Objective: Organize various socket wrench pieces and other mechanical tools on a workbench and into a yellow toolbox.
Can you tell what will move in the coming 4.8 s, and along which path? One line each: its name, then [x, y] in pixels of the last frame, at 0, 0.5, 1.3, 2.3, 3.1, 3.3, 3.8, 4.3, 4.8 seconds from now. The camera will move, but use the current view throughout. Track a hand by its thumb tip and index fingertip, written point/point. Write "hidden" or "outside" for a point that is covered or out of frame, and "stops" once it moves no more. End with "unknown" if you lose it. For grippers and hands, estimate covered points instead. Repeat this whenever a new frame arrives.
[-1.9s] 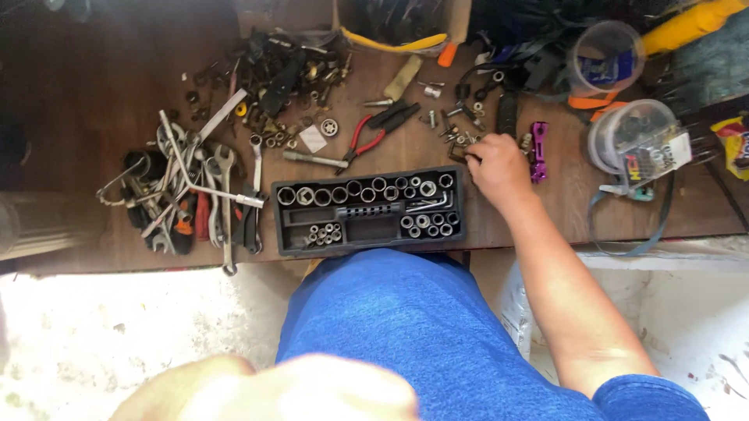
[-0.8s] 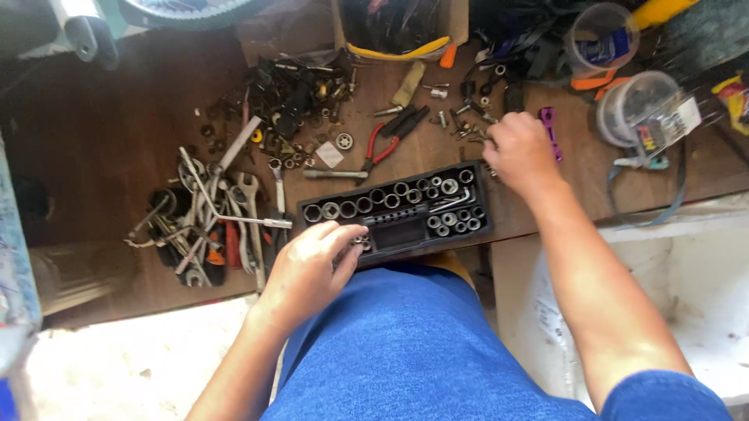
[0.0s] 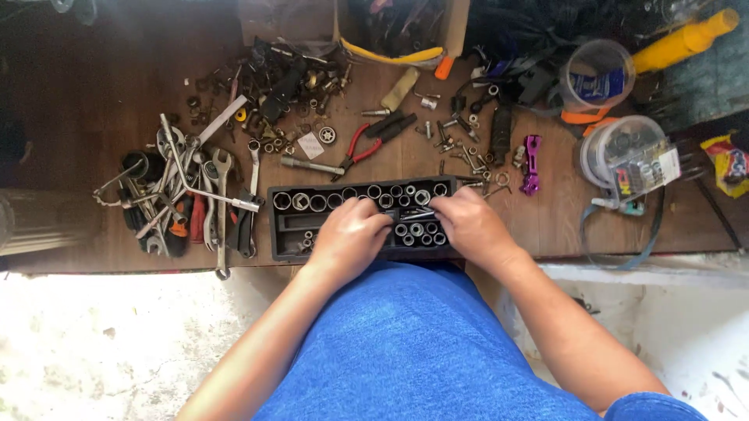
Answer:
left hand: [388, 232]/[387, 225] [394, 209]/[393, 210] [409, 209]/[404, 204] [376, 218]/[373, 213] [388, 224]/[380, 210] [388, 225]/[382, 207] [389, 234]/[381, 219] [388, 226]/[383, 218] [399, 224]/[395, 214]
right hand: [438, 214]/[433, 204] [452, 215]/[449, 205] [444, 218]/[440, 210] [453, 196]/[454, 188] [538, 283]/[540, 263] [661, 370]/[668, 348] [531, 148]/[535, 131] [464, 167]/[476, 161] [423, 226]/[425, 214]

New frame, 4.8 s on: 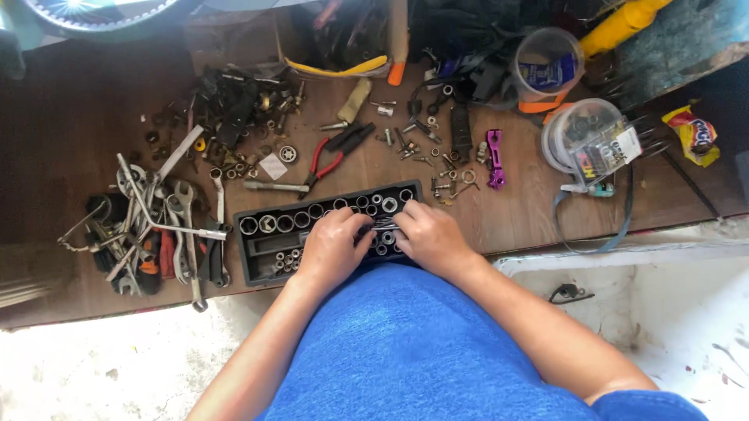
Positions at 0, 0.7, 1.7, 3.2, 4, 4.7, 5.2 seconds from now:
black rectangular folding tool: [460, 131] [460, 131] [460, 131] [460, 131] [460, 131] [475, 128] [475, 127]
purple metal tool: [495, 159] [495, 159] [495, 159] [495, 159] [495, 159] [510, 134] [512, 149]
thin metal hex key: [466, 187] [471, 186] [390, 224] [395, 224] [395, 224] hidden hidden
left hand: [373, 235]/[367, 226] [371, 235]/[368, 223] [384, 231]/[383, 219] [356, 223]/[357, 215] [334, 229]/[331, 222] stops
right hand: [397, 234]/[398, 222] [478, 184]/[478, 172] [403, 228]/[398, 219] [434, 196]/[439, 174] [444, 199]/[458, 172] [486, 152]/[488, 141] [465, 168]/[463, 158]

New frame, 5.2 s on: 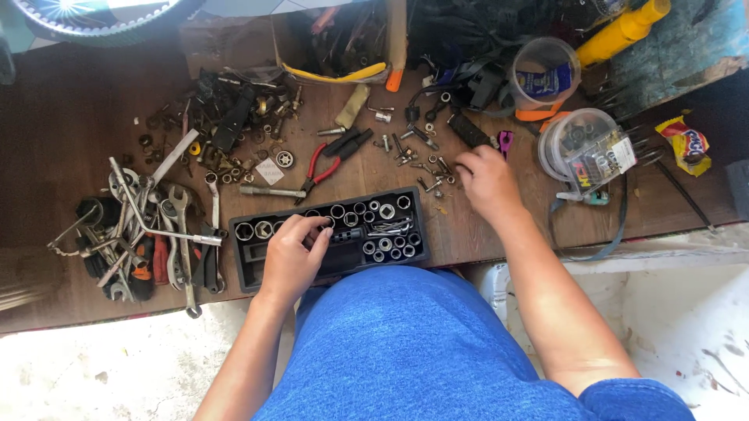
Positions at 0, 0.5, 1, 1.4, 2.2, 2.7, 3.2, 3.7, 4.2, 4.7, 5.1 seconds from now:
black deep socket: [341, 143] [341, 143] [341, 143] [341, 143] [341, 143] [341, 143] [329, 145] [367, 167] [314, 261] stops
small chrome socket: [383, 117] [383, 117] [383, 117] [378, 123] [404, 133] [378, 207] hidden hidden hidden hidden hidden
left hand: [329, 232]/[326, 221] [331, 232]/[325, 214] [327, 229]/[321, 206] [329, 228]/[320, 206] [308, 164]/[299, 146] [309, 229]/[302, 212] [282, 260]/[272, 247] [237, 268]/[233, 257] [271, 277]/[270, 261] [267, 280]/[267, 257] [258, 269]/[264, 264]
right hand: [458, 171]/[456, 161] [442, 152]/[442, 138] [414, 142]/[417, 120] [381, 134]/[386, 112] [401, 138]/[403, 128] [380, 218]/[385, 209] [349, 158]/[337, 139] [368, 180]/[368, 161] [332, 269]/[318, 255] [337, 265]/[323, 254] [340, 262]/[328, 250]

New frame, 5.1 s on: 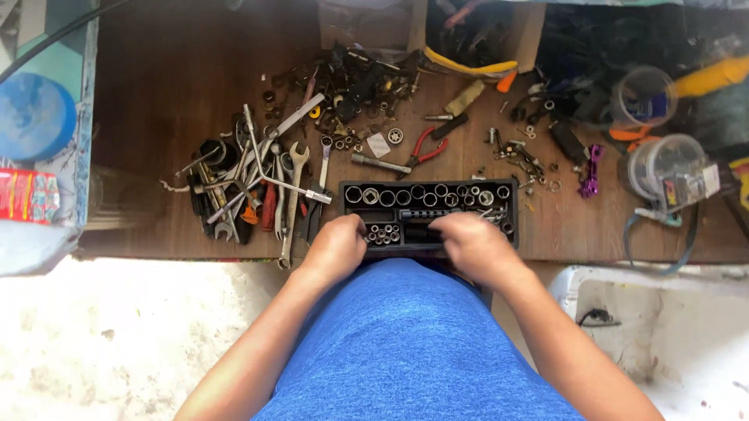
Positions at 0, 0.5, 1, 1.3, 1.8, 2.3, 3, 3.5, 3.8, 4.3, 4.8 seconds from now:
long silver socket extension: [382, 164] [382, 164] [382, 164] [382, 164] [375, 163] [428, 221] [420, 226] stops
left hand: [357, 235]/[360, 231] [364, 237]/[365, 227] [368, 238]/[369, 221] [370, 239]/[370, 223] [400, 247]/[411, 228] [403, 255]/[416, 237] [396, 240]/[399, 221] [397, 240]/[397, 226] [400, 237]/[399, 220] [387, 230]/[385, 214] [378, 233]/[373, 218]
right hand: [450, 239]/[437, 226] [429, 247]/[411, 235] [428, 250]/[404, 236] [415, 236]/[399, 229] [392, 170]/[390, 160] [446, 233]/[441, 218] [443, 236]/[438, 230] [444, 235]/[441, 226] [444, 241]/[436, 228] [475, 161]/[469, 141] [460, 142]/[458, 126]

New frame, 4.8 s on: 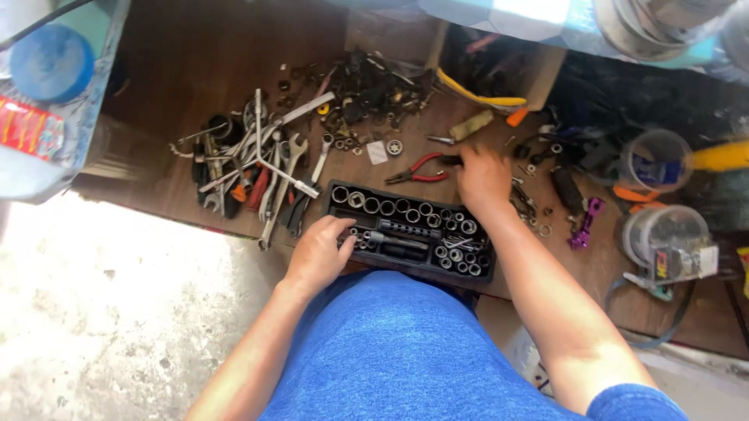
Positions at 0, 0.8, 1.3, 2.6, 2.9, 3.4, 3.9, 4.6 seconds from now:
long black extension bar: hidden hidden hidden hidden [205, 159] [221, 165] [200, 193] [387, 228]
short black socket driver: hidden hidden hidden hidden hidden [219, 170] [193, 195] [297, 198]
left hand: [353, 238]/[352, 222] [321, 221]/[319, 213] [341, 225]/[342, 209] [198, 176]/[184, 162] [215, 174]/[202, 164] [231, 176]/[221, 182] [202, 202]/[201, 196] [297, 212]/[303, 209]
right hand: [458, 169]/[459, 154] [419, 237]/[419, 222] [424, 238]/[423, 225] [309, 196]/[314, 181] [287, 199]/[287, 179] [290, 201]/[296, 184] [276, 204]/[284, 186] [386, 253]/[390, 232]

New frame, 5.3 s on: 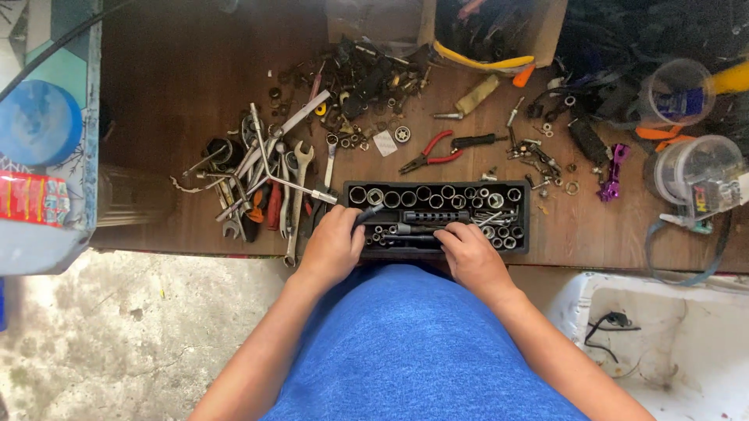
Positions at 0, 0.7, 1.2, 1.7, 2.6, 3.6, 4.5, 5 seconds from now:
short black socket driver: [366, 215] [382, 218] [390, 215] [375, 220] [390, 218] [387, 214] [387, 214] [380, 216]
left hand: [363, 227]/[360, 216] [375, 227]/[377, 211] [381, 225]/[382, 212] [360, 233]/[350, 211] [388, 222]/[385, 213] [369, 225]/[371, 211] [368, 225]/[369, 215] [359, 228]/[356, 211]
right hand: [444, 248]/[438, 233] [443, 251]/[440, 234] [444, 250]/[441, 233] [445, 251]/[442, 234] [443, 253]/[440, 236] [443, 252]/[440, 235] [439, 248]/[438, 235] [458, 251]/[458, 233]

